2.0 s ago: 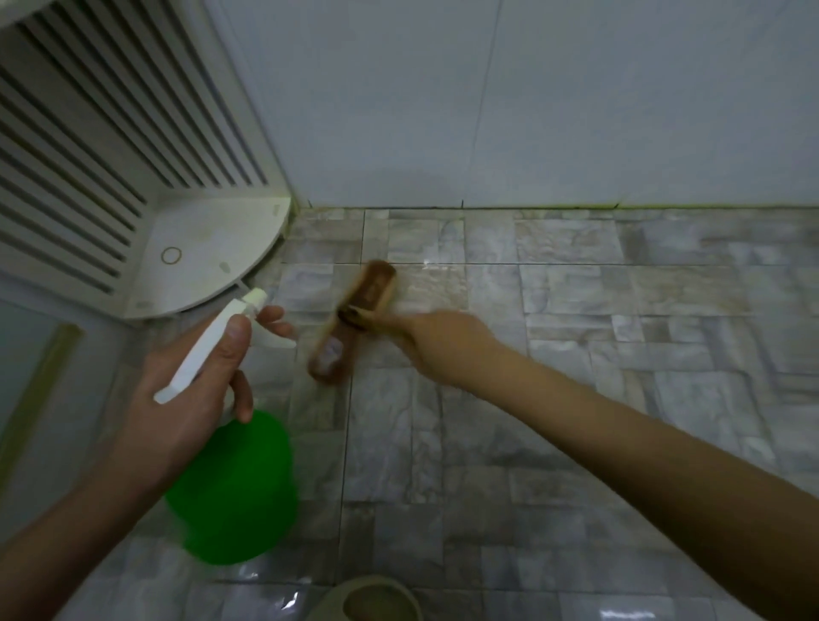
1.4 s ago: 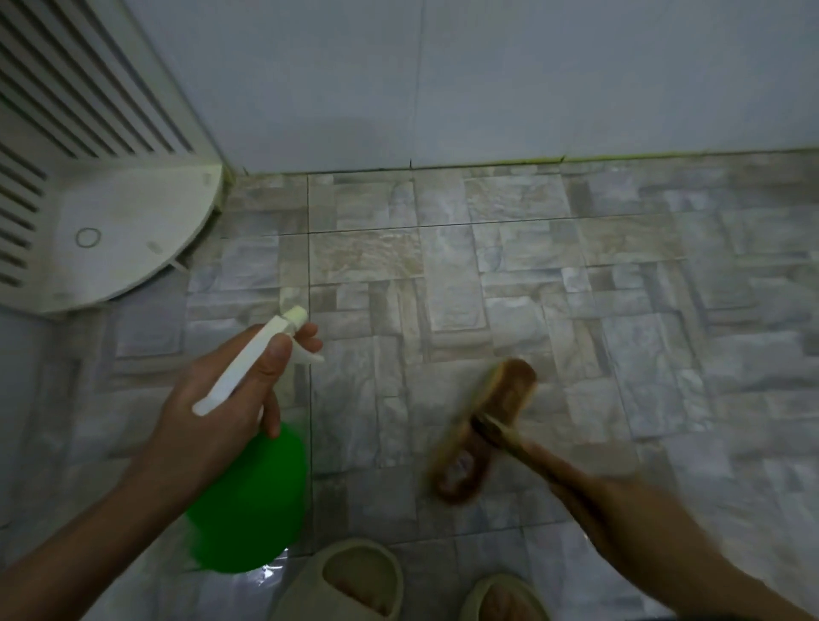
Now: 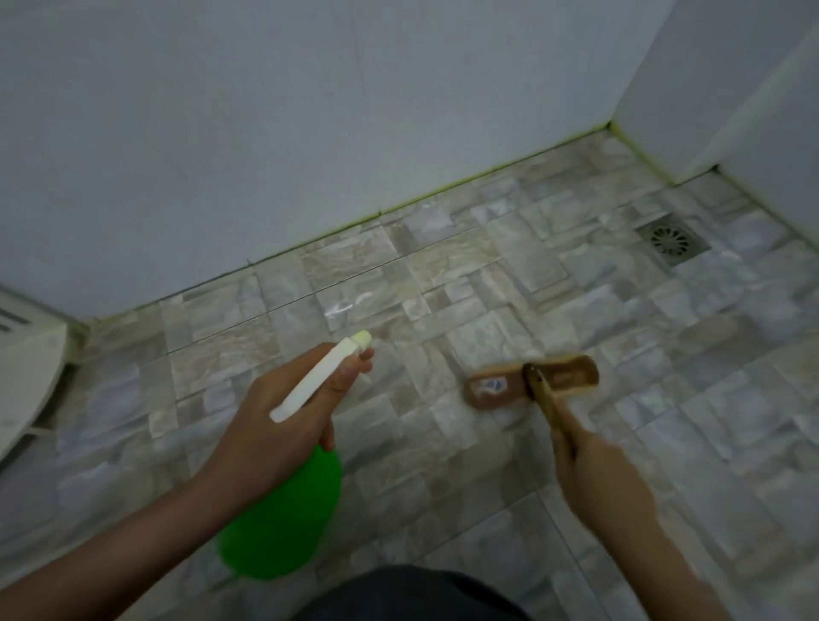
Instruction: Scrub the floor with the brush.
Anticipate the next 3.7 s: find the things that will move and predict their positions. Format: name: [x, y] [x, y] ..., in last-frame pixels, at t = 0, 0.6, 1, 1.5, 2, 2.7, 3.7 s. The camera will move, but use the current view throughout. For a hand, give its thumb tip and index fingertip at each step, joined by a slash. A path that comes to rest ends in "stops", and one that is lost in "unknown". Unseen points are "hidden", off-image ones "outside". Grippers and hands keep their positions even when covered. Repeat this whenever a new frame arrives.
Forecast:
wooden scrub brush: [534, 380] [567, 393] [570, 558] outside outside outside outside
green spray bottle: [289, 490] [357, 421] [409, 418] [472, 478] [541, 526] [681, 588] [732, 467]
left hand: [347, 362]/[373, 353] [427, 335]/[448, 335] [506, 378]/[527, 387] [592, 464]/[613, 484] [737, 593]/[745, 603] outside outside
right hand: [554, 431]/[544, 378] [576, 446]/[579, 398] outside/[603, 593] outside outside outside outside

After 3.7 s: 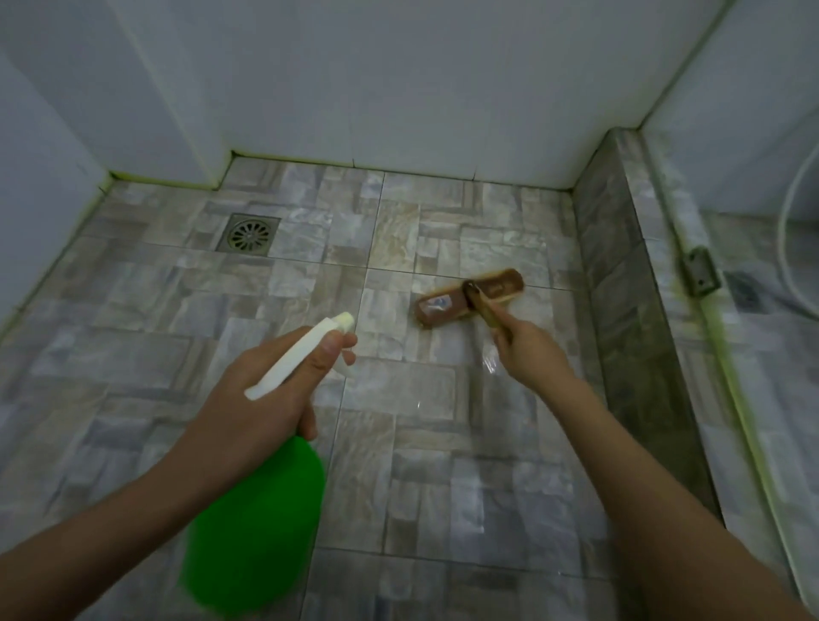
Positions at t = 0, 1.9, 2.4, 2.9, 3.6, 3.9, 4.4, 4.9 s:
wooden scrub brush: [472, 296] [258, 295] [262, 276] [361, 232] [448, 312] [346, 430] [235, 447] [89, 460]
green spray bottle: [264, 497] hidden hidden [65, 457] [116, 488] [97, 540] outside outside
right hand: [496, 331]/[482, 296] [290, 328]/[268, 297] [293, 308]/[275, 268] [371, 254]/[360, 231] [474, 349]/[466, 315] [388, 482]/[348, 426] [284, 473]/[251, 429] [158, 464]/[99, 436]

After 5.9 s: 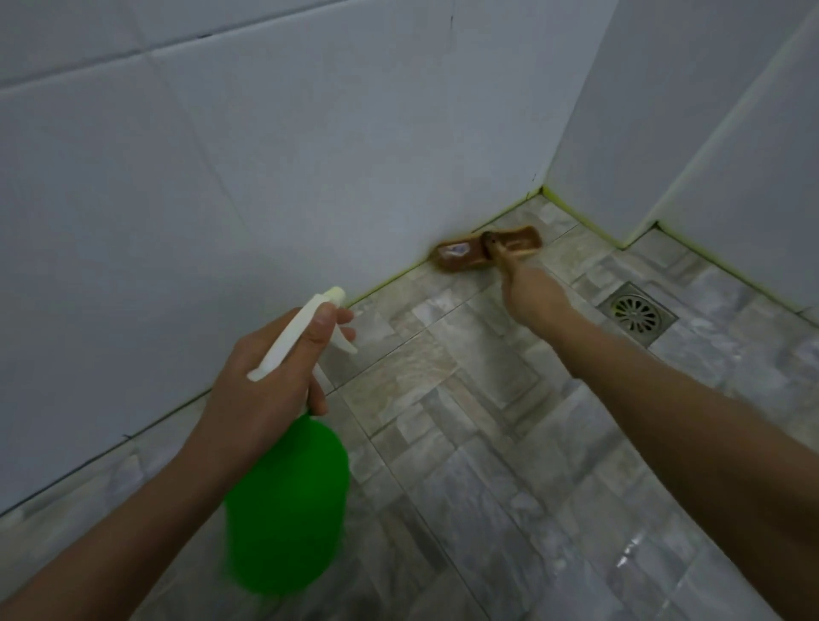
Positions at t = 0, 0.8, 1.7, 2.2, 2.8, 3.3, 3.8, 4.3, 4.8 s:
wooden scrub brush: [493, 247] [465, 253] [497, 223] [514, 207] [575, 252] [610, 272] [605, 259] [642, 265] [696, 291]
green spray bottle: [290, 476] [324, 452] [356, 403] [327, 399] [384, 401] [426, 434] [400, 442] [405, 446] [479, 425]
left hand: [327, 300]/[360, 315] [352, 291]/[380, 294] [394, 262]/[403, 286] [354, 252]/[372, 275] [428, 264]/[446, 270] [511, 287]/[501, 322] [504, 291]/[477, 338] [502, 292]/[470, 349] [569, 289]/[564, 322]
right hand: [511, 279]/[494, 242] [482, 294]/[473, 258] unknown

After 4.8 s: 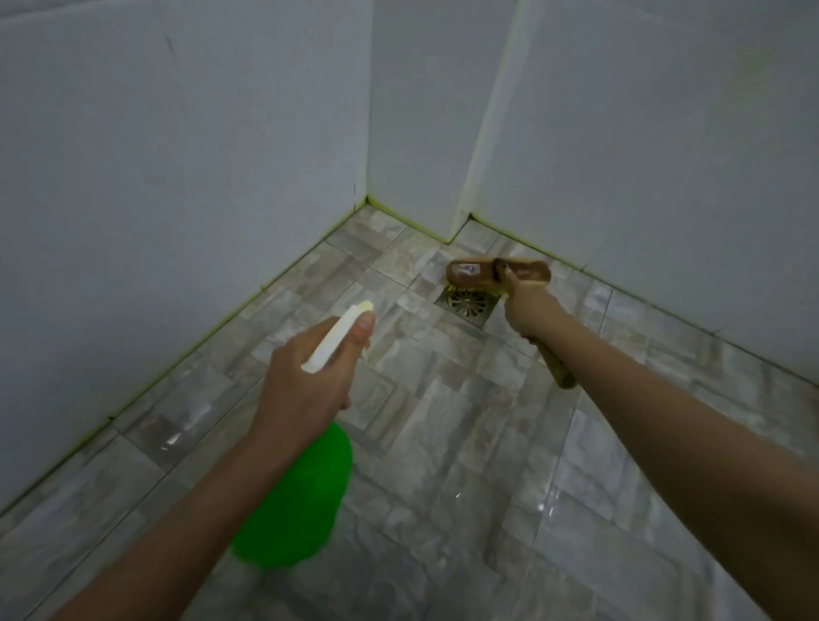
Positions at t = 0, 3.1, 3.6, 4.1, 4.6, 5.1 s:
wooden scrub brush: [502, 273] hidden [497, 245] [580, 266] [634, 316] [685, 311]
green spray bottle: [301, 476] hidden [368, 380] [390, 411] [531, 430] [651, 411]

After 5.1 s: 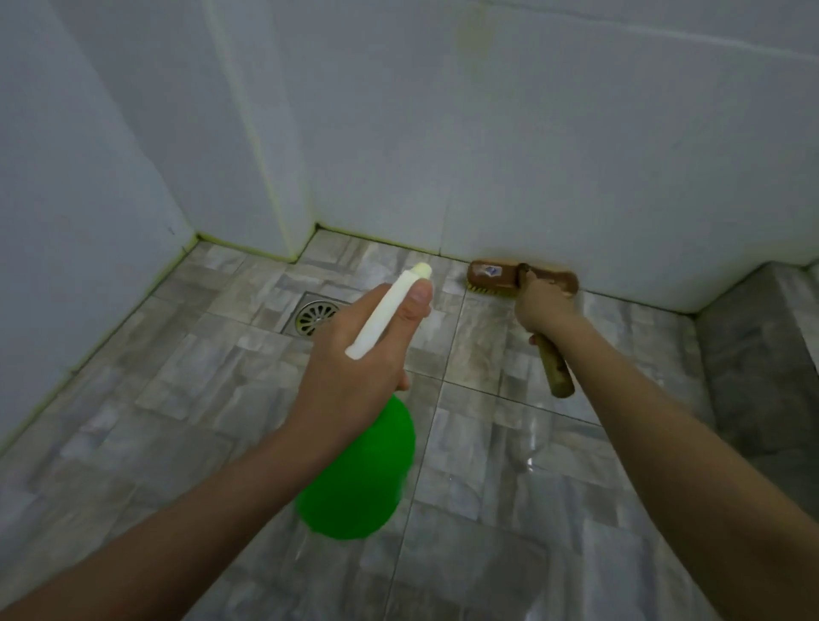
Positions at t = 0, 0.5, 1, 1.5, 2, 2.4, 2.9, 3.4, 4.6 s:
wooden scrub brush: [523, 277] [575, 310] [637, 300] [657, 330] [677, 445] [688, 516] [685, 574] [581, 505] [398, 461]
green spray bottle: [365, 451] [424, 426] [441, 428] [445, 434] [419, 473] [430, 591] outside [375, 613] outside
left hand: [419, 287]/[436, 311] [480, 294]/[495, 313] [495, 303]/[509, 317] [498, 307]/[514, 321] [481, 342]/[499, 363] [529, 450]/[543, 463] [543, 483]/[553, 505] [486, 458]/[501, 473] [236, 433]/[268, 451]
right hand: [529, 301]/[528, 275] [585, 324]/[585, 308] [643, 318]/[649, 295] [661, 350]/[670, 322] [682, 485]/[682, 432] [698, 584]/[700, 517] outside/[706, 582] [602, 560]/[594, 495] [425, 514]/[404, 451]

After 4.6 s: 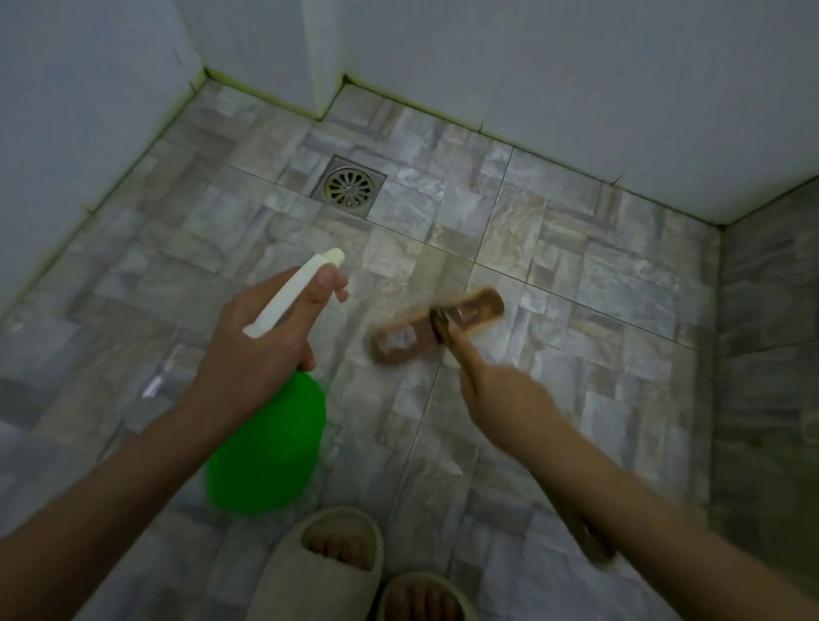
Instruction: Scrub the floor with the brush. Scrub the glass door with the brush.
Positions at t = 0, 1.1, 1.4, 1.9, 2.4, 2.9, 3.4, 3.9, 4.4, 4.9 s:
wooden scrub brush: [442, 324] [353, 261] [372, 304] [348, 155] [575, 15] hidden hidden hidden hidden hidden
green spray bottle: [273, 429] [161, 441] [175, 415] [197, 372] [296, 20] hidden hidden hidden hidden hidden
left hand: [322, 263]/[345, 288] [169, 258]/[222, 278] [183, 242]/[233, 260] [206, 203]/[252, 226] outside unknown
right hand: [463, 369]/[449, 316] [364, 298]/[357, 248] [388, 349]/[379, 296] [362, 181]/[356, 142] [594, 66]/[586, 25] unknown

